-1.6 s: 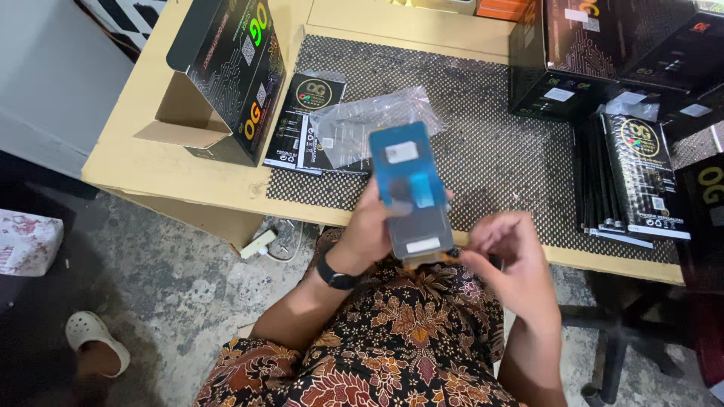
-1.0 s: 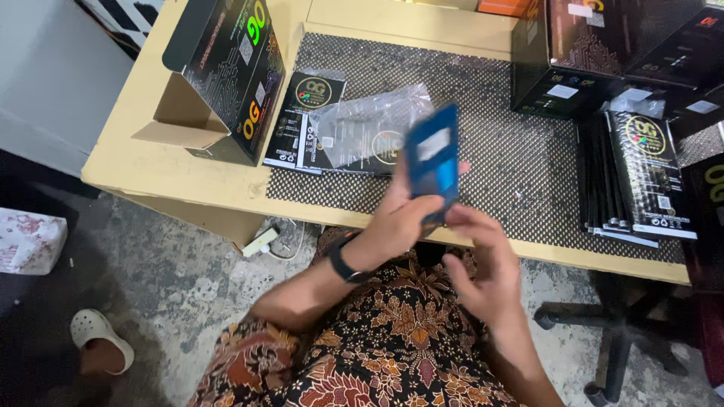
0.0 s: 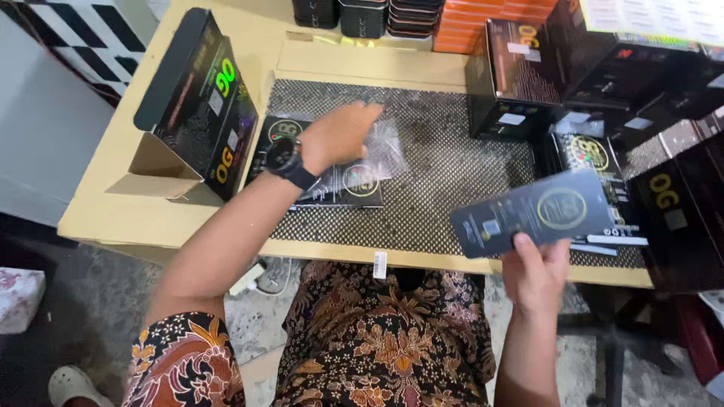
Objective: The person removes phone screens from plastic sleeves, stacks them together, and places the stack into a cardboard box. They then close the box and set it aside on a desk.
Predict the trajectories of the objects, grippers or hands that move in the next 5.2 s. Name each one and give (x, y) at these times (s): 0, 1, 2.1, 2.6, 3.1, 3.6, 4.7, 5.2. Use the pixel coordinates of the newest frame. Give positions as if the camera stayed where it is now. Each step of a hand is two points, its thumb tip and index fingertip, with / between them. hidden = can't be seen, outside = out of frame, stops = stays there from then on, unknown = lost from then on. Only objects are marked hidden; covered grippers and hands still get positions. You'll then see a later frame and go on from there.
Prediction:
phone screen with blue backing: (529, 213) (512, 199) (511, 186) (420, 197) (482, 184) (455, 227) (491, 224) (489, 225)
clear plastic sleeve: (368, 161) (381, 201) (377, 230) (403, 206) (483, 180) (463, 230) (495, 225) (495, 225)
black OG packaging envelope: (339, 185) (339, 185) (339, 185) (339, 185) (339, 185) (339, 185) (375, 176) (375, 176)
left hand: (365, 155)/(376, 120) (400, 191)/(417, 182) (418, 229)/(428, 205) (437, 177)/(440, 158) (425, 194)/(441, 168) (416, 197)/(433, 190) (388, 222)/(426, 153) (387, 221)/(430, 150)
right hand: (517, 236)/(550, 209) (504, 225)/(536, 198) (499, 214)/(533, 184) (474, 208)/(461, 133) (502, 188)/(513, 174) (525, 227)/(518, 213) (540, 221)/(561, 195) (536, 223)/(546, 201)

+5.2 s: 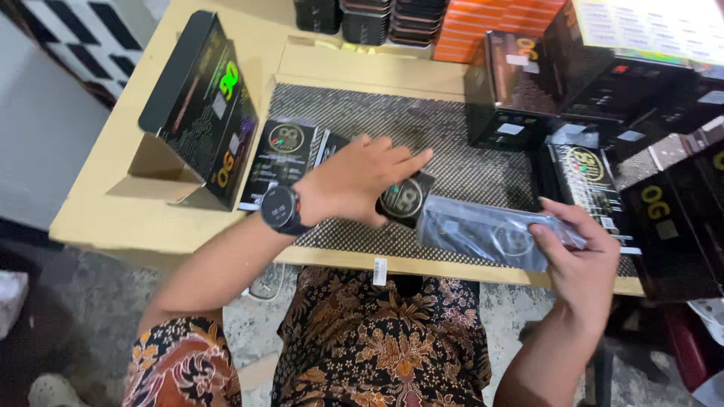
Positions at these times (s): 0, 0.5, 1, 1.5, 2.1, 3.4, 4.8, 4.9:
clear plastic sleeve: (498, 233) (499, 233) (494, 224) (548, 241) (665, 119) hidden hidden hidden
black OG packaging envelope: (379, 183) (381, 196) (414, 213) (502, 233) (670, 196) (575, 187) stops
black OG packaging envelope: (277, 162) (277, 162) (277, 162) (277, 162) (277, 162) (366, 209) (293, 195) (293, 195)
left hand: (389, 228)/(433, 158) (390, 242)/(443, 174) (418, 250)/(469, 179) (504, 293)/(546, 187) (483, 288)/(495, 216) (358, 255)/(360, 192) (399, 284)/(410, 254) (410, 296)/(413, 268)
right hand: (535, 231)/(545, 209) (531, 227)/(537, 215) (468, 221)/(489, 204) (491, 283)/(501, 245) (659, 225)/(702, 184) (540, 228)/(580, 198) (511, 233)/(521, 210) (502, 230)/(520, 219)

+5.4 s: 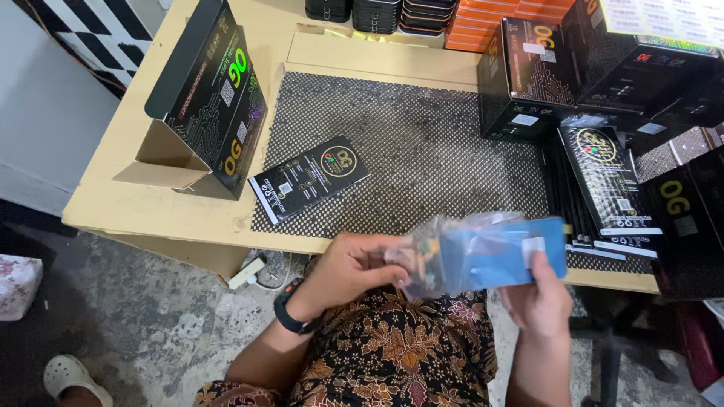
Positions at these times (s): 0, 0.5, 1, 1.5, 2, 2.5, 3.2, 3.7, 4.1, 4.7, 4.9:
phone screen with blue backing: (492, 256) (626, 234) (476, 215) (409, 159) (405, 163) (391, 162) (407, 170) (398, 163) (399, 168) (404, 170) (407, 169)
clear plastic sleeve: (447, 256) (379, 140) (334, 169) stops
left hand: (409, 279)/(421, 255) (321, 192)/(316, 158) (397, 217)/(446, 200) (408, 256)/(417, 199) (409, 276)/(431, 177) (378, 255)/(424, 184) (424, 250)/(440, 187) (416, 227)/(430, 175) (429, 221)/(431, 184) (427, 231)/(428, 187) (426, 232)/(429, 188)
right hand: (533, 258)/(499, 237) (680, 263)/(633, 214) (491, 191)/(498, 222) (449, 276)/(423, 252) (450, 260)/(422, 260) (450, 275)/(458, 245) (450, 253)/(460, 248) (428, 254)/(457, 219) (413, 250)/(472, 202) (449, 238)/(469, 207) (445, 243)/(469, 214)

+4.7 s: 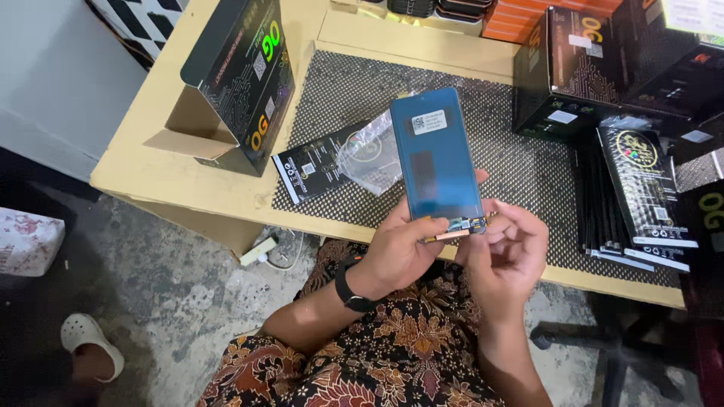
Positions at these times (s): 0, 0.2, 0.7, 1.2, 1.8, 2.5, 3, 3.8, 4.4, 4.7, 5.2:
phone screen with blue backing: (437, 161) (438, 160) (515, 203) (513, 220) (492, 219) (471, 177) (474, 226) (486, 234) (484, 225) (489, 223) (496, 224)
left hand: (456, 226)/(461, 181) (455, 227)/(461, 181) (472, 263)/(470, 189) (445, 259)/(451, 248) (431, 263)/(437, 244) (420, 245)/(417, 223) (402, 266)/(416, 226) (399, 255)/(421, 212) (396, 244)/(413, 199) (403, 240)/(422, 201) (407, 228)/(420, 190)
right hand: (476, 235)/(500, 205) (470, 239)/(499, 212) (458, 262)/(471, 222) (480, 251)/(508, 197) (586, 226)/(587, 222) (454, 304)/(459, 295) (561, 296)/(557, 297) (550, 315)/(550, 318) (561, 296)/(561, 290) (569, 271)/(577, 267) (572, 273)/(578, 269)

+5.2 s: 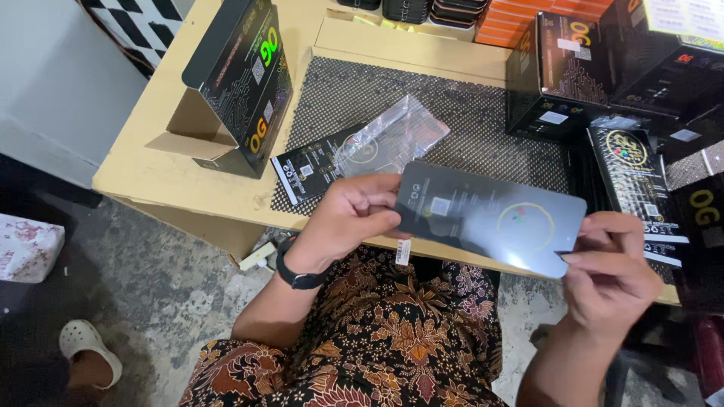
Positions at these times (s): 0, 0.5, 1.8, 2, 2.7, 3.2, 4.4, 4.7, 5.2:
phone screen with blue backing: (490, 218) (499, 209) (479, 213) (455, 159) (471, 173) (490, 149) (480, 177) (472, 183) (471, 181)
left hand: (403, 223)/(416, 186) (411, 216)/(433, 188) (408, 202)/(405, 220) (398, 199)/(404, 201) (419, 235)/(413, 215) (458, 220)/(438, 200) (471, 194)/(479, 162) (454, 171)/(473, 163) (455, 203)/(464, 150)
right hand: (566, 267)/(571, 262) (585, 250)/(589, 253) (570, 240)/(577, 244) (540, 244)/(544, 245) (585, 208)/(561, 166) (456, 211)/(464, 196) (451, 242)/(457, 222) (446, 245)/(450, 227) (453, 237)/(457, 220)

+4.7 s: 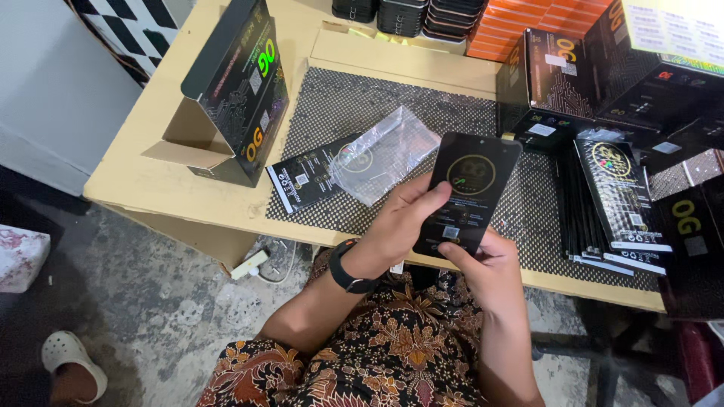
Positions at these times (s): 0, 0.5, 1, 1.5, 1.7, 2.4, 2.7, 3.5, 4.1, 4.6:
phone screen with blue backing: (466, 197) (465, 196) (466, 202) (460, 222) (464, 221) (421, 157) (425, 157) (432, 170) (404, 176) (402, 238)
left hand: (449, 185)/(467, 178) (450, 217)/(458, 166) (450, 223)/(454, 178) (443, 174)/(454, 156) (435, 167)/(458, 160) (424, 195)/(441, 187) (424, 237)/(444, 183) (435, 243)/(453, 190) (413, 237)/(423, 208) (392, 299)/(406, 231)
right hand: (440, 257)/(444, 239) (448, 249)/(451, 233) (502, 237)/(465, 259) (450, 272)/(453, 250) (453, 268)/(456, 248) (414, 254)/(422, 225) (417, 266)/(415, 243) (441, 266)/(434, 234) (422, 262)/(423, 220) (470, 211)/(439, 211)

